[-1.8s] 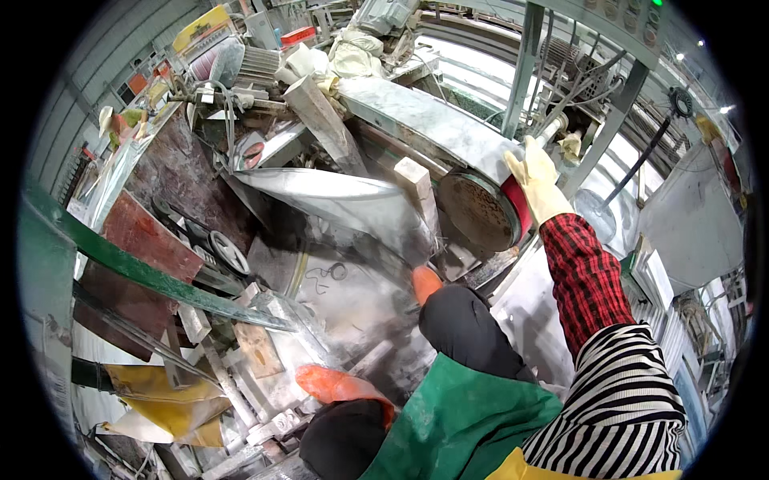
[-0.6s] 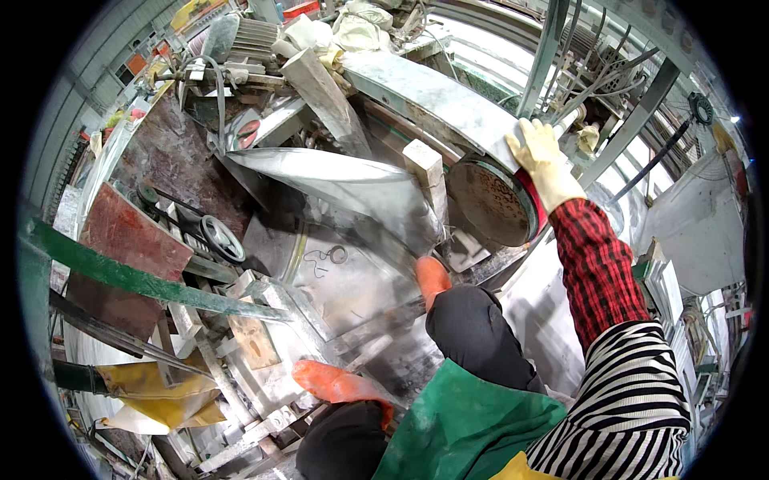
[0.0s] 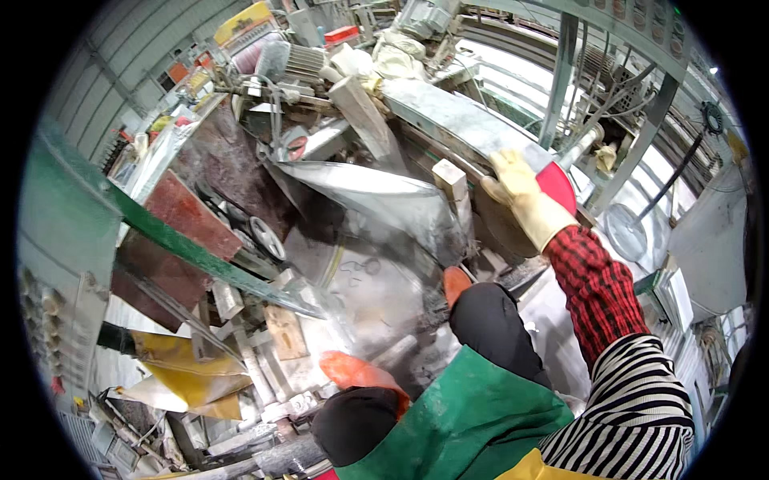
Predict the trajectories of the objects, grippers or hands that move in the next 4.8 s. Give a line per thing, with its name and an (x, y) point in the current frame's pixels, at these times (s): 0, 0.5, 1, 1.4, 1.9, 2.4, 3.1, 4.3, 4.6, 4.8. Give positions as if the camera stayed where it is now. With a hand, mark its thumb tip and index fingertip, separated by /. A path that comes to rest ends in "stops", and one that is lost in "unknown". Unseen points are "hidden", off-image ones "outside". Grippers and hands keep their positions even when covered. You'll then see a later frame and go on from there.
small white marble tile: (529, 160) (544, 151) (544, 151) (544, 151) hidden hidden hidden hidden hidden hidden
small white marble tile: hidden hidden (287, 298) (520, 178) (545, 173) (533, 168) (525, 174) stops
left hand: (287, 475)/(266, 477) outside/(261, 479) (303, 332)/(272, 284) (252, 432)/(234, 419) outside outside (277, 479)/(263, 479) outside stops
right hand: (489, 181)/(493, 160) (371, 314)/(373, 312) (286, 296)/(284, 263) (511, 188)/(523, 164) (546, 180)/(555, 168) (496, 175)/(496, 162) (417, 277)/(409, 268) stops

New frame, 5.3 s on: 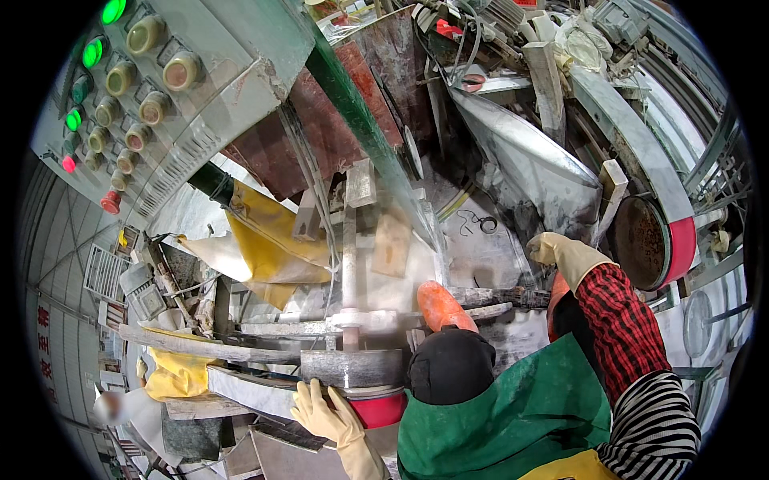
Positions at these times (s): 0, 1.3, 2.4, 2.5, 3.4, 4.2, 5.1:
reddish-brown board: (315, 127) (322, 110) (329, 125) (324, 130) stops
small white marble tile: hidden hidden (325, 403) (324, 406) hidden hidden (486, 245)
left hand: (330, 392)/(314, 383) (333, 393)/(321, 382) (357, 396)/(339, 382) (360, 404)/(341, 384) (353, 408)/(346, 381) (374, 426)/(365, 400) (456, 244)/(466, 221)
right hand: (531, 256)/(531, 255) (375, 108)/(388, 87) (410, 141)/(398, 121) (423, 157)/(415, 132) (492, 286)/(481, 280) (470, 249)/(473, 250) (463, 249)/(452, 219)

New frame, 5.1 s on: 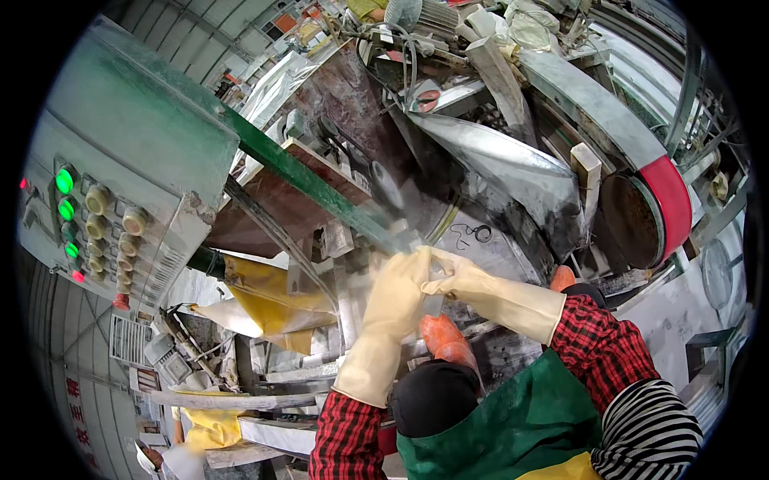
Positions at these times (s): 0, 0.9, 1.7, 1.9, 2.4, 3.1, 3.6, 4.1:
small white marble tile: (433, 286) (652, 186) (656, 164) (669, 167) (657, 163) (657, 163) (657, 163) hidden
small white marble tile: hidden hidden hidden (340, 432) (327, 438) (491, 225) (529, 214) (655, 176)
left hand: (423, 280)/(427, 257) (339, 420)/(327, 418) (344, 423)/(328, 416) (349, 419)/(334, 416) (349, 431)/(329, 423) (468, 276)/(461, 228) (315, 415)/(299, 411) (315, 420)/(304, 417)
right hand: (427, 285)/(416, 256) (644, 190)/(651, 174) (659, 186)/(660, 178) (673, 168)/(677, 159) (487, 259)/(478, 244) (497, 230)/(500, 204) (531, 214)/(537, 203) (651, 175)/(659, 168)

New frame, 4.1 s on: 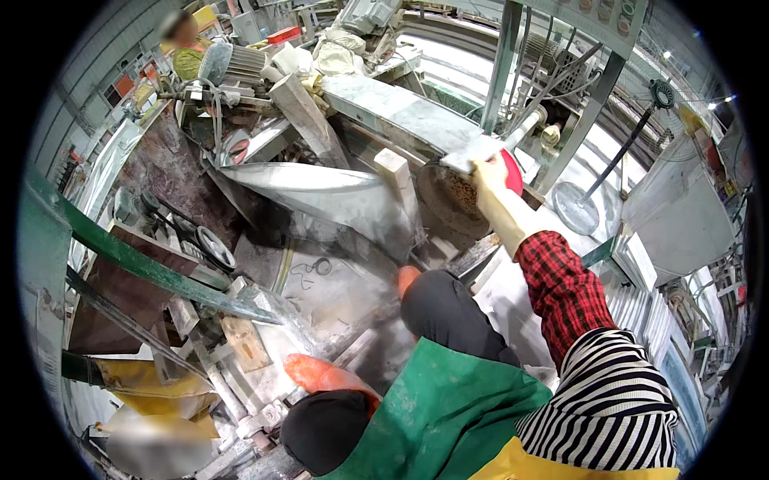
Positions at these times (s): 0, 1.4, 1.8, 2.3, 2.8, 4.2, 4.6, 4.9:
small white marble tile: hidden outside outside outside outside (313, 245) (345, 218) (403, 176)
left hand: outside outside outside outside outside (292, 315)/(271, 273) (229, 469)/(216, 463) outside
right hand: (472, 156)/(479, 148) (367, 296)/(359, 289) (367, 293)/(358, 284) (364, 294)/(356, 285) (365, 292)/(358, 287) (320, 255)/(316, 235) (347, 224)/(348, 211) (401, 189)/(412, 163)

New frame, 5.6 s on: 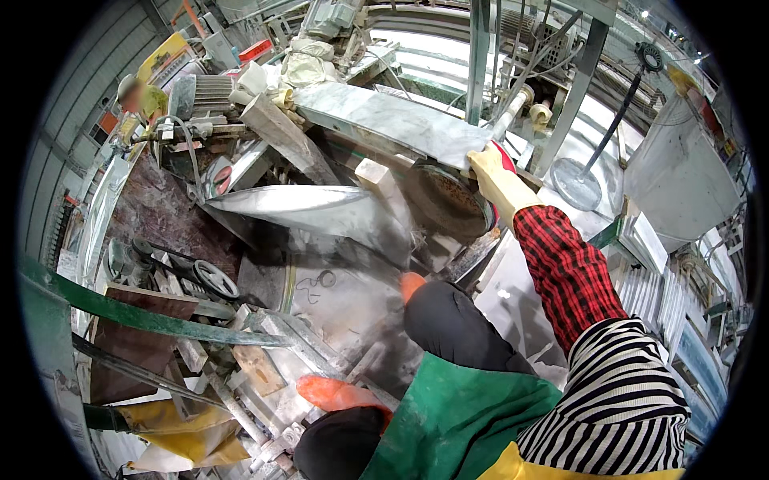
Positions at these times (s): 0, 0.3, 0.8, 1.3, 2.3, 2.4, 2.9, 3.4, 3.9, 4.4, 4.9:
small white marble tile: (471, 146) (471, 147) (465, 148) (456, 142) stops
small white marble tile: hidden hidden hidden outside outside outside outside outside (251, 462) (291, 300) (339, 253)
left hand: outside outside outside outside outside outside outside outside (273, 460)/(230, 437) (316, 332)/(283, 285) outside
right hand: (482, 161)/(482, 152) (478, 161)/(479, 152) (479, 166)/(471, 156) (349, 209)/(342, 198) (374, 288)/(369, 285) (373, 291)/(367, 285) (373, 293)/(365, 287) (374, 291)/(367, 287) (333, 316)/(325, 307) (300, 305)/(286, 281) (340, 260)/(350, 236)

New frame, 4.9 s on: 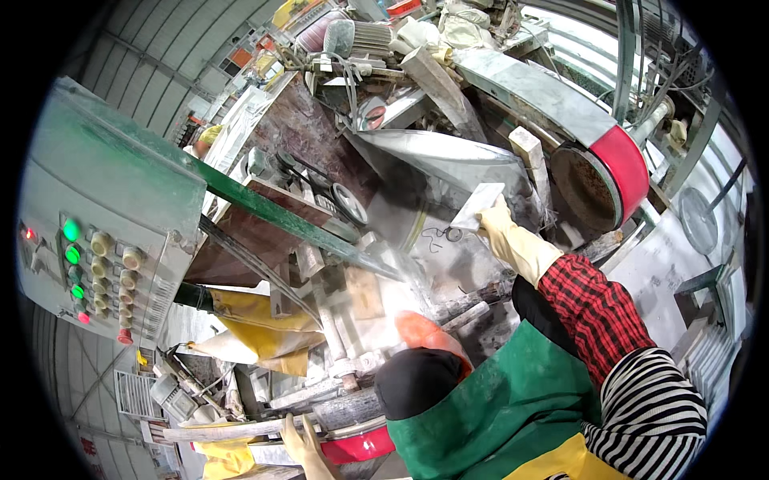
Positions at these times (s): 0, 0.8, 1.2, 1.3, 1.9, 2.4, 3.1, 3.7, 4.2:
small white marble tile: (477, 206) (617, 147) (616, 145) (610, 139) (604, 136) stops
small white marble tile: hidden hidden hidden hidden (329, 449) (337, 452) (341, 449) (328, 452) (330, 352)
left hand: (304, 418)/(290, 416) (321, 427)/(312, 425) (322, 429)/(312, 428) (324, 427)/(314, 426) (332, 428)/(321, 426) (339, 426)/(326, 426) (344, 422)/(327, 422) (341, 436)/(314, 433) (350, 363)/(317, 328)
right hand: (475, 214)/(488, 195) (617, 153)/(620, 145) (616, 144)/(615, 139) (614, 146)/(615, 142) (491, 268)/(488, 261) (501, 258)/(496, 252) (494, 256)/(495, 255) (487, 258)/(486, 260) (430, 270)/(418, 266)

